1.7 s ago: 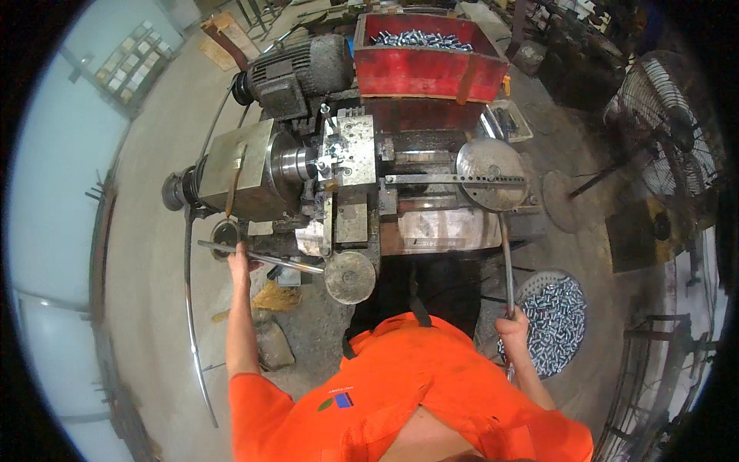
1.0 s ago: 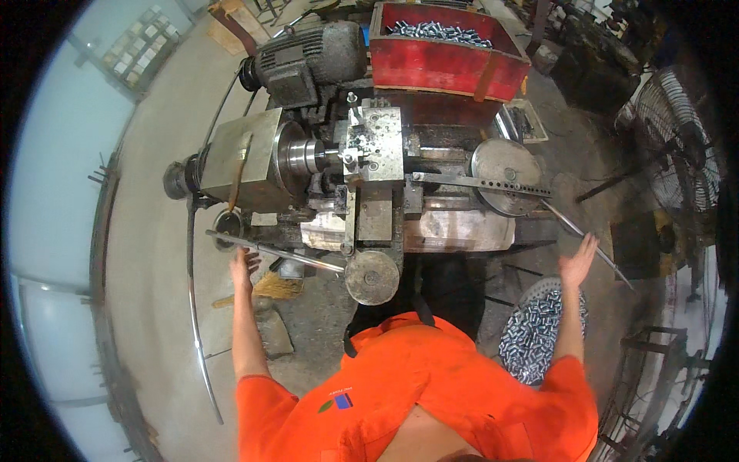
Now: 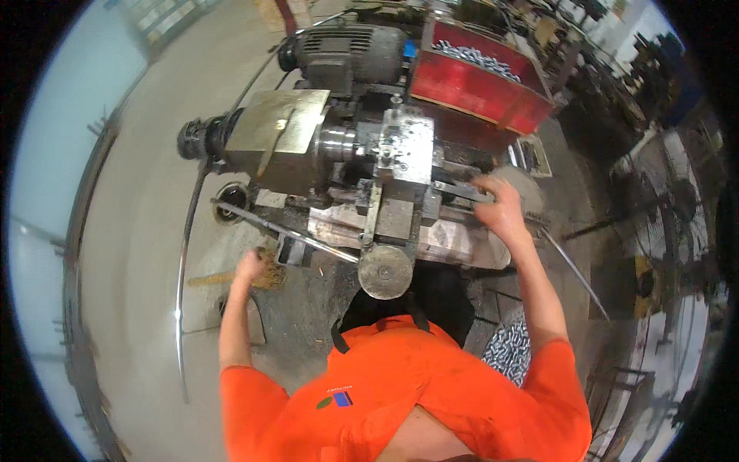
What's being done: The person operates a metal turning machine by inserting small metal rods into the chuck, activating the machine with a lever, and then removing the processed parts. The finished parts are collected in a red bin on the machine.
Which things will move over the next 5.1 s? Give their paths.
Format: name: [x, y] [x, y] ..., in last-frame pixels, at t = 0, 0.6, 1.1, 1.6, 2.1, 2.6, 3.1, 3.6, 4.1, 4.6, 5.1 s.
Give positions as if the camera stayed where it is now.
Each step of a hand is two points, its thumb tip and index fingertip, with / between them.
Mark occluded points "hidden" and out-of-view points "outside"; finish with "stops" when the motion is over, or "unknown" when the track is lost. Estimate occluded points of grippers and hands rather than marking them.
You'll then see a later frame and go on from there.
long steel chuck lever: [182, 271] [214, 280] [235, 254] [235, 254] [235, 254] [235, 254] [235, 254] [235, 254] [235, 254] [212, 287] [213, 278]
small metal rod: [368, 150] [354, 147] hidden hidden hidden hidden hidden hidden hidden hidden hidden
small metal rod: hidden hidden hidden hidden hidden hidden [513, 312] [430, 251] [397, 221] [366, 145] [373, 145]
left hand: [268, 256]/[260, 251] [218, 283]/[207, 296] [247, 249]/[233, 242] [316, 216]/[311, 216] [314, 214]/[309, 214] [313, 212]/[308, 211] [320, 215]/[318, 213] [431, 246]/[439, 259] [382, 232]/[379, 231] [217, 304]/[208, 301] [211, 304]/[203, 306]
right hand: [480, 206]/[477, 187] [360, 163]/[362, 152] [449, 113]/[443, 75] [534, 315]/[539, 306] [508, 339]/[509, 328] [506, 329]/[510, 324] [511, 316]/[513, 310] [443, 283]/[438, 264] [414, 250]/[402, 231] [372, 158]/[368, 152] [372, 162]/[373, 157]

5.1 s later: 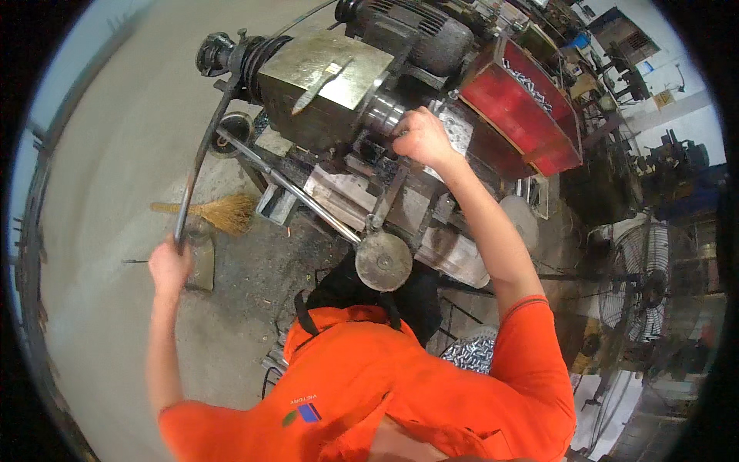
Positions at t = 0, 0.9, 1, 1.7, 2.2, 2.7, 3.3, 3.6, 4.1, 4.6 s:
steel feed lever on large disc: [547, 315] [547, 315] [549, 320] [490, 320] [484, 315] [534, 311] [547, 313] stops
short steel lever on small disc: [289, 187] [289, 187] [289, 187] [291, 187] [297, 188] [306, 187] [299, 188] stops
long steel chuck lever: [185, 214] [156, 193] [156, 193] [156, 193] [156, 193] [156, 193] [156, 193] [156, 193] [156, 193] [185, 205]
sliding steel tool block: [454, 129] [454, 129] [454, 129] [442, 142] [454, 146] [436, 142] [448, 143] stops
small metal rod: [401, 125] [401, 125] [401, 125] [401, 125] [401, 125] [401, 125] [401, 125] [401, 125] [401, 125] [385, 121]
left hand: [174, 243]/[164, 243] [256, 209]/[254, 197] [253, 201]/[250, 190] [249, 152]/[246, 150] [251, 148]/[249, 155] [258, 150]/[256, 160] [269, 199]/[256, 200] [270, 207]/[258, 199] [219, 193]/[215, 185] [181, 216]/[173, 230]
right hand: [401, 143]/[402, 138] [519, 283]/[522, 268] [528, 298]/[534, 284] [475, 354]/[479, 350] [456, 352]/[459, 344] [529, 324]/[546, 317] [453, 332]/[462, 321] [470, 319]/[475, 308] [418, 154]/[419, 137] [390, 139]/[392, 131]

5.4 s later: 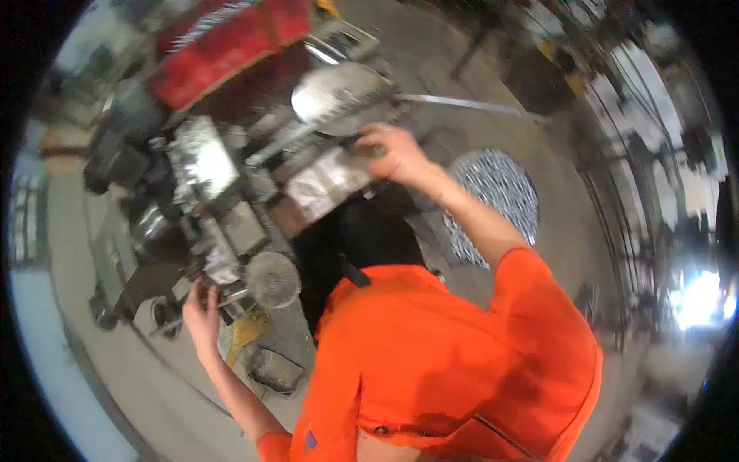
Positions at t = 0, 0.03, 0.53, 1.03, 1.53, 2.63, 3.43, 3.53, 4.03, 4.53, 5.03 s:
long steel chuck lever: hidden hidden hidden hidden hidden [184, 397] [201, 388] [203, 387] [169, 387] [179, 393] [179, 393]
small metal rod: hidden hidden hidden hidden [445, 196] [230, 251] [176, 191] [176, 191] [180, 187] [181, 193] [181, 193]
left hand: [213, 287]/[203, 278] [214, 284]/[206, 276] [209, 269]/[207, 271] [208, 269]/[206, 270] [207, 275]/[208, 270] [222, 264]/[235, 266] [222, 388]/[226, 397] [223, 387]/[224, 395] [187, 410]/[184, 411] [236, 314]/[227, 308] [180, 316]/[185, 316]
right hand: [373, 165]/[361, 144] [399, 166]/[390, 147] [462, 220]/[461, 213] [454, 206]/[456, 206] [449, 205]/[442, 201] [261, 254]/[244, 250] [188, 197]/[188, 192] [186, 196]/[187, 188] [191, 194]/[192, 187] [332, 140]/[312, 126] [501, 128]/[503, 115]

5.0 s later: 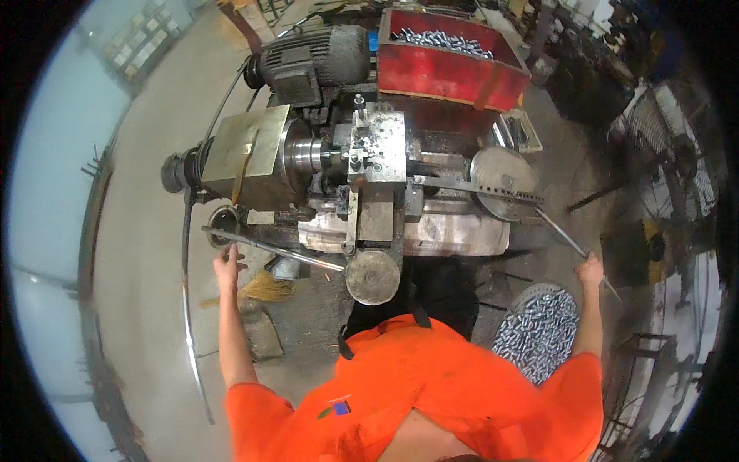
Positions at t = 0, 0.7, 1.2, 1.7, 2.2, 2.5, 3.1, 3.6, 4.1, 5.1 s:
steel feed lever on large disc: [577, 248] [517, 280] [546, 265] [582, 249] stops
long steel chuck lever: [186, 298] [186, 298] [186, 298] [186, 298] [186, 298] [186, 298] [189, 298] [197, 294] [202, 274] hidden
small metal rod: [334, 155] [334, 155] [334, 155] [334, 155] [334, 155] [334, 155] [324, 157] [317, 157] [415, 17] hidden
left hand: [237, 244]/[238, 246] [240, 233]/[246, 239] [241, 235]/[248, 244] [253, 255]/[250, 258] [294, 264]/[285, 264] [289, 270]/[278, 269] [180, 305]/[193, 321] [196, 303]/[204, 316] [220, 289]/[208, 292] [307, 233]/[307, 225]
right hand: [582, 268]/[588, 258] [506, 327]/[507, 317] [554, 301]/[562, 293] [541, 273]/[562, 253] [494, 294]/[497, 280] [487, 225]/[485, 204] [336, 171]/[338, 162] [328, 173]/[328, 162] [411, 102]/[397, 68] [517, 300]/[521, 302]

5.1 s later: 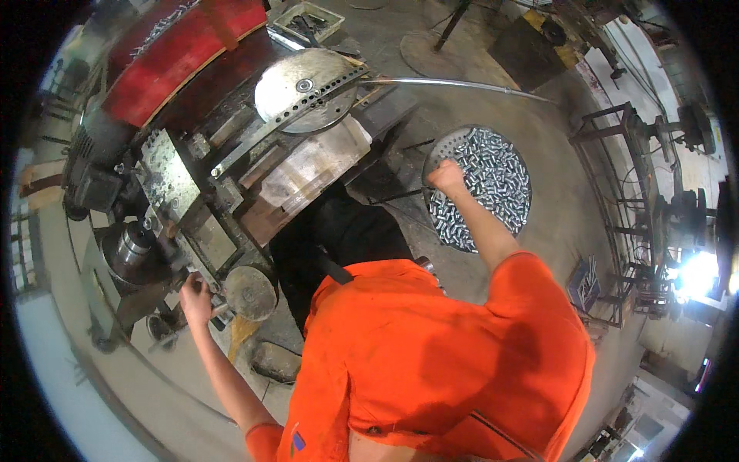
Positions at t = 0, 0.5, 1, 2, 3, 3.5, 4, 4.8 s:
steel feed lever on large disc: [460, 83] [460, 83] [460, 83] [460, 83] [460, 83] [460, 83] [456, 81] [400, 175]
short steel lever on small disc: [215, 311] [215, 311] [215, 311] [215, 311] [215, 311] [215, 311] [215, 311] [193, 323]
long steel chuck lever: hidden hidden [201, 405] [201, 405] [185, 406] [195, 406] stops
sliding steel tool block: [171, 176] [171, 176] [171, 176] [171, 176] [171, 176] [171, 176] [171, 176] [160, 187]
small metal rod: hidden [430, 174] [260, 246] [152, 212] [149, 209] [152, 219] stops
left hand: [202, 282]/[198, 275] [203, 278]/[201, 274] [233, 254]/[260, 251] [197, 401]/[190, 402] [203, 425]/[200, 426] [224, 325]/[216, 326] [202, 329]/[198, 328] [170, 325]/[176, 321]
right hand: [435, 172]/[442, 170] [430, 175]/[435, 174] [302, 261]/[270, 260] [166, 217]/[164, 207] [157, 222]/[158, 213] [244, 153]/[226, 142] [473, 98]/[472, 75] [439, 220]/[435, 210]

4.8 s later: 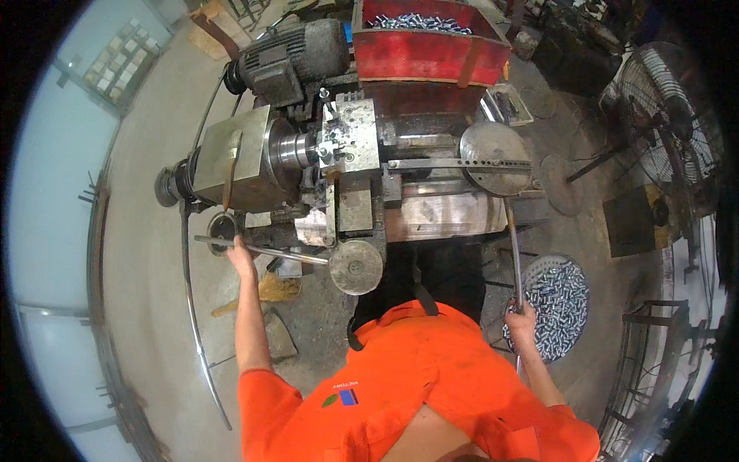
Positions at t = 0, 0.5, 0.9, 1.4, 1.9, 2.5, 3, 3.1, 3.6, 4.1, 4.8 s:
steel feed lever on large disc: [516, 263] [532, 254] [578, 219] [585, 226] stops
long steel chuck lever: [191, 306] [191, 306] [191, 306] [191, 306] [191, 306] [198, 291] [213, 293] [210, 290] hidden hidden hidden
small metal rod: [313, 149] [313, 149] [313, 149] [313, 149] [313, 149] [305, 151] [338, 111] [350, 33] hidden hidden hidden
left hand: [238, 234]/[245, 236] [234, 236]/[243, 244] [240, 238]/[248, 241] [289, 258]/[279, 267] [290, 270]/[280, 269] [192, 302]/[196, 312] [224, 306]/[216, 314] [222, 303]/[213, 310] [273, 238]/[268, 229] [294, 223]/[290, 224] [296, 219]/[295, 219]
right hand: [509, 316]/[511, 307] [534, 303]/[540, 291] [578, 235]/[595, 214] [506, 285]/[510, 267] [498, 225]/[496, 208] [311, 170]/[312, 159] [343, 121]/[345, 107] [363, 80]/[353, 56] [507, 211]/[507, 196] [524, 282]/[527, 281] [517, 267]/[514, 262]

